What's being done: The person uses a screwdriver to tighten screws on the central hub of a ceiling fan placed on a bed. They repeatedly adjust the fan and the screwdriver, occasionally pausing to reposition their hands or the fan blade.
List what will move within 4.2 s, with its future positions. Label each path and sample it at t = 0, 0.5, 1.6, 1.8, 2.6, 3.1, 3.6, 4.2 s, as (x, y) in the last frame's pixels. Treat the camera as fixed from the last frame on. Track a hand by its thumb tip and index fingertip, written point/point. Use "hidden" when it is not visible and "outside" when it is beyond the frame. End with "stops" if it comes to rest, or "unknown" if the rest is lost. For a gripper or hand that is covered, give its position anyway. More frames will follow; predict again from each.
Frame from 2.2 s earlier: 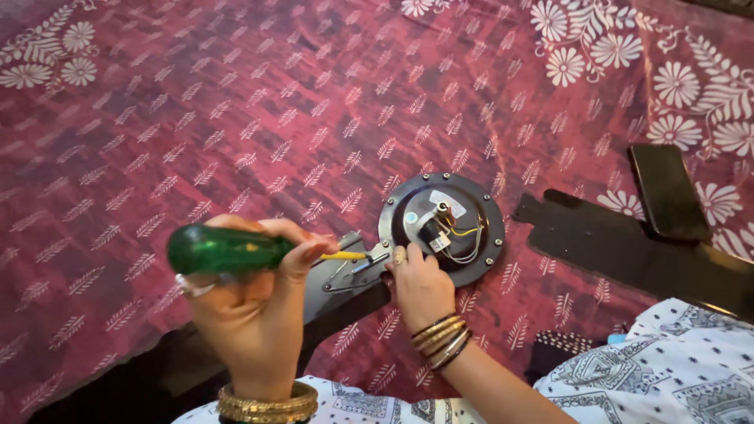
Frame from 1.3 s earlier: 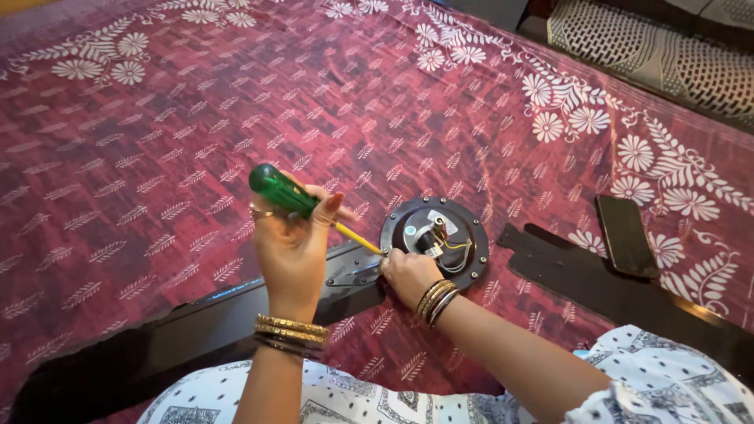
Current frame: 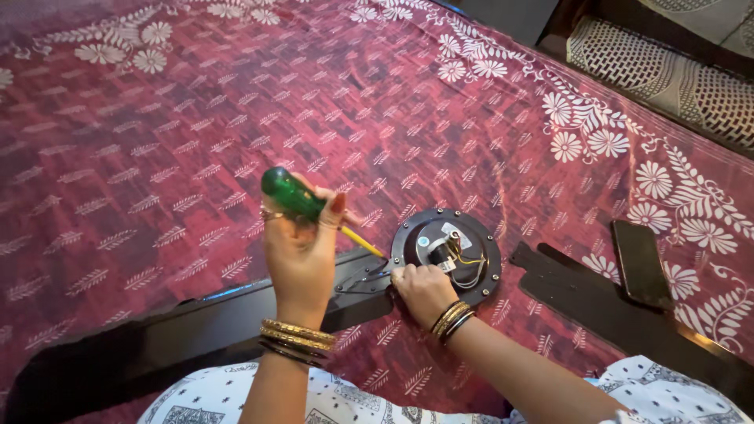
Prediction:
green-handled screwdriver with yellow shaft: (316, 208) (336, 213) (336, 217) (337, 217) (347, 220) (356, 223) (398, 240) (384, 220)
left hand: (339, 200)/(314, 187) (363, 210)/(350, 199) (354, 221)/(328, 196) (360, 216)/(326, 194) (369, 220)/(334, 198) (378, 223)/(348, 206) (425, 226)/(390, 217) (410, 219)/(385, 193)
right hand: (404, 283)/(404, 275) (416, 291)/(424, 269) (418, 299)/(422, 276) (420, 300)/(420, 282) (420, 300)/(420, 284) (421, 299)/(420, 284) (419, 301)/(419, 285) (424, 289)/(425, 281)

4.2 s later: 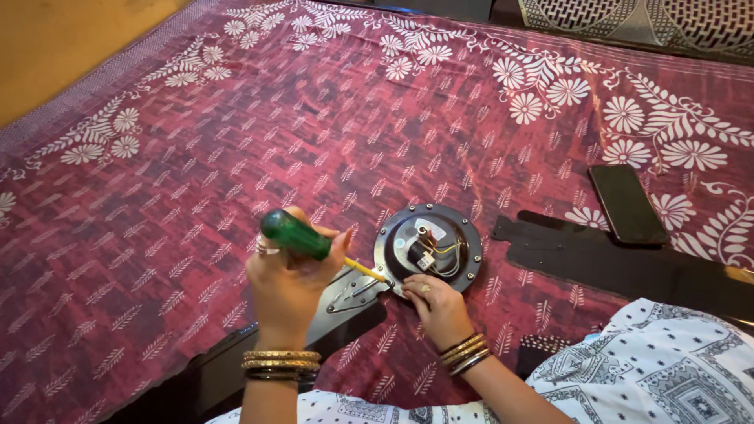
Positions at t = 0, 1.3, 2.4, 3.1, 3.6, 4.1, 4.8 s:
green-handled screwdriver with yellow shaft: (318, 246) (347, 195) (370, 201) (364, 200) (356, 192) (368, 189) (386, 183)
left hand: (345, 237)/(311, 221) (369, 146)/(384, 160) (354, 156)/(350, 152) (377, 153)/(380, 160) (378, 159)/(383, 210) (356, 137)/(364, 153) (417, 147)/(431, 163)
right hand: (408, 293)/(406, 285) (377, 264)/(364, 273) (368, 258)/(353, 240) (371, 238)/(356, 224) (377, 256)/(365, 257) (376, 249)/(366, 232) (357, 209)/(350, 194)

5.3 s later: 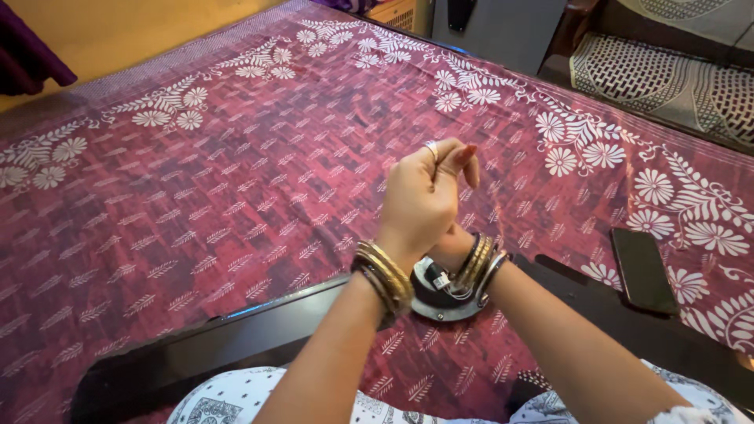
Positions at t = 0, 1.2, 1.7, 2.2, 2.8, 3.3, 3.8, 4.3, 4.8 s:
left hand: (465, 149)/(471, 180) (453, 151)/(477, 151) (460, 158)/(457, 144) (501, 167)/(533, 162) (410, 99)/(430, 113) (456, 138)/(455, 135) (425, 184)/(465, 147) (429, 165)/(433, 117) (408, 236)/(412, 195)
right hand: (398, 233)/(391, 217) (401, 204)/(393, 196) (403, 216)/(397, 205) (409, 238)/(403, 217) (424, 219)/(418, 192) (397, 196)/(395, 176) (388, 216)/(380, 172) (425, 204)/(411, 189) (410, 244)/(401, 244)

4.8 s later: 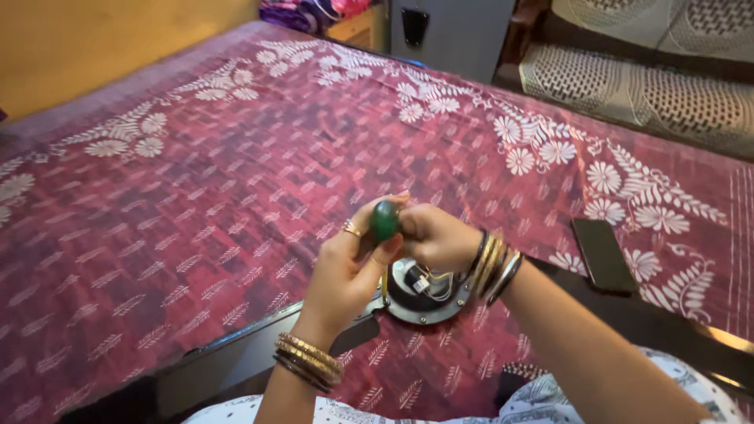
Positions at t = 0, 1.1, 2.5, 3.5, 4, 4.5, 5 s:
green-handled screwdriver with yellow shaft: (384, 233) (368, 244) (367, 234) (379, 237) (367, 234) (377, 241) (375, 238)
left hand: (393, 244)/(394, 203) (380, 247)/(392, 213) (379, 238)/(374, 210) (376, 241)/(375, 207) (387, 225)/(352, 210) (387, 244)/(390, 202) (399, 237)/(369, 218)
right hand: (395, 251)/(386, 251) (380, 273)/(365, 274) (385, 269)/(369, 262) (390, 264)/(379, 259) (379, 256)/(379, 246) (394, 260)/(381, 255) (379, 259)/(379, 244)

